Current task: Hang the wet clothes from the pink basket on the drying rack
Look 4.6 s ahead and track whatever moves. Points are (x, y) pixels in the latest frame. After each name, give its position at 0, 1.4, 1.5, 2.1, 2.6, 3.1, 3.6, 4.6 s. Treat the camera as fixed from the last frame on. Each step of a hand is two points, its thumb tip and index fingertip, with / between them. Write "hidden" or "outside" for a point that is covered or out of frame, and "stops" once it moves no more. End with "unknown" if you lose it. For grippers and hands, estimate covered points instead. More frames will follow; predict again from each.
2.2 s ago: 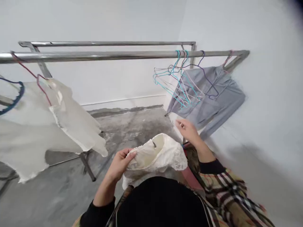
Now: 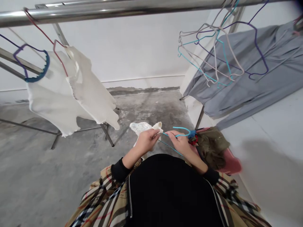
white lace top: (146, 130) (157, 145) (156, 144) (158, 139) (158, 140) (160, 138) (164, 138) (163, 135)
turquoise wire hanger: (174, 139) (168, 143) (164, 135) (155, 127) (155, 129) (156, 127) (165, 127) (165, 124)
left hand: (158, 133)/(159, 131) (146, 141)/(151, 140) (141, 139)/(145, 137) (134, 133)/(136, 131) (135, 134)/(137, 132) (138, 131)/(140, 128) (143, 131)/(144, 127) (139, 123)/(141, 124)
right hand: (170, 133)/(165, 135) (175, 135)/(173, 132) (178, 136)/(176, 132) (186, 136)/(182, 132) (186, 137)/(183, 130) (185, 131)/(180, 125) (188, 132)/(182, 130) (190, 132)/(185, 130)

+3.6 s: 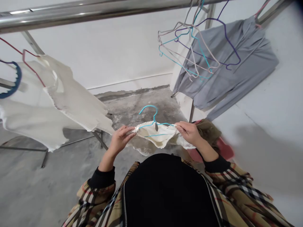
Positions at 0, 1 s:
left hand: (134, 133)/(135, 129) (129, 126)/(132, 126)

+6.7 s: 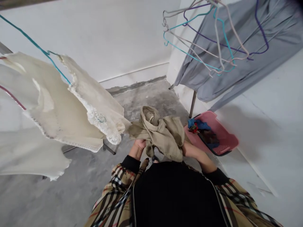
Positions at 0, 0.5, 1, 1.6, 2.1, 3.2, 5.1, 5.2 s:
khaki shirt: hidden (159, 137) (190, 140) (202, 132) (189, 133) (187, 156) (175, 151) (173, 150)
light grey wire hanger: (196, 39) (196, 39) (196, 39) (196, 39) (196, 39) (195, 29) (197, 145) (196, 146)

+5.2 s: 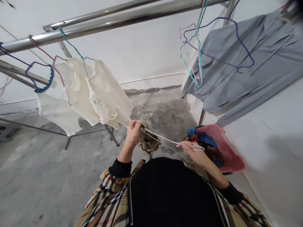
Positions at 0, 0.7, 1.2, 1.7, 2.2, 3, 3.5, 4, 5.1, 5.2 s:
khaki shirt: (148, 139) (150, 141) (150, 137) (154, 136) (150, 133) (161, 146) (156, 142) (153, 140) (153, 136) (154, 134)
light grey wire hanger: (171, 143) (169, 140) (172, 139) (172, 135) (181, 134) (174, 135) (170, 130) (163, 129) (154, 125) (155, 125)
left hand: (142, 123)/(139, 124) (142, 125)/(140, 125) (164, 145)/(162, 147) (149, 129)/(151, 125) (139, 122)/(140, 122) (157, 138)/(156, 135) (150, 133)/(151, 131) (144, 132)/(146, 129) (137, 131)/(140, 131) (138, 130)/(141, 131)
right hand: (182, 144)/(176, 147) (181, 142)/(176, 145) (168, 133)/(169, 141) (172, 130)/(172, 139) (185, 128)/(184, 136) (173, 130)/(172, 138) (185, 130)/(184, 126) (176, 130)/(173, 131) (181, 130)/(179, 121) (182, 129)/(177, 126)

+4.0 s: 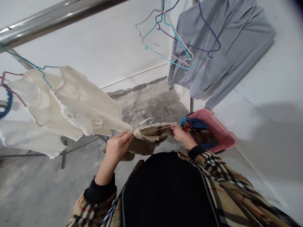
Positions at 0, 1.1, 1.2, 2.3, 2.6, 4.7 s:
khaki shirt: (147, 139) (145, 136) (146, 134) (131, 107) (105, 95) (98, 90)
light grey wire hanger: (151, 127) (141, 126) (141, 126) (117, 73) (68, 54) hidden
red and black patterned garment: (203, 136) hidden hidden hidden hidden (204, 129)
left hand: (132, 135)/(134, 132) (126, 136)/(129, 135) (126, 135)/(130, 134) (127, 140)/(128, 135) (122, 146)/(124, 142) (184, 131)/(179, 132)
right hand: (166, 125)/(164, 126) (169, 124)/(166, 116) (170, 124)/(165, 121) (135, 87)/(128, 79) (73, 71)/(61, 56) (190, 124)/(189, 125)

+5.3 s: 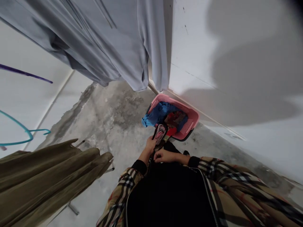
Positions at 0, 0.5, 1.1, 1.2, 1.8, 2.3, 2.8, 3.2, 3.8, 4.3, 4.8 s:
red and black patterned garment: (166, 129) (157, 141) (108, 181) (92, 200) outside outside outside outside outside outside outside
pale pink wire hanger: outside outside outside outside outside outside outside outside outside (78, 182) (98, 212)
left hand: (161, 137)/(159, 135) (148, 156)/(149, 151) (74, 208)/(79, 192) (58, 219)/(62, 202) outside outside outside outside outside outside outside
right hand: (156, 162)/(155, 163) (162, 135)/(159, 130) (129, 152)/(120, 147) (109, 171)/(96, 167) (86, 199)/(79, 202) (103, 215)/(96, 203) (122, 184)/(120, 176) (78, 189)/(83, 176) unknown

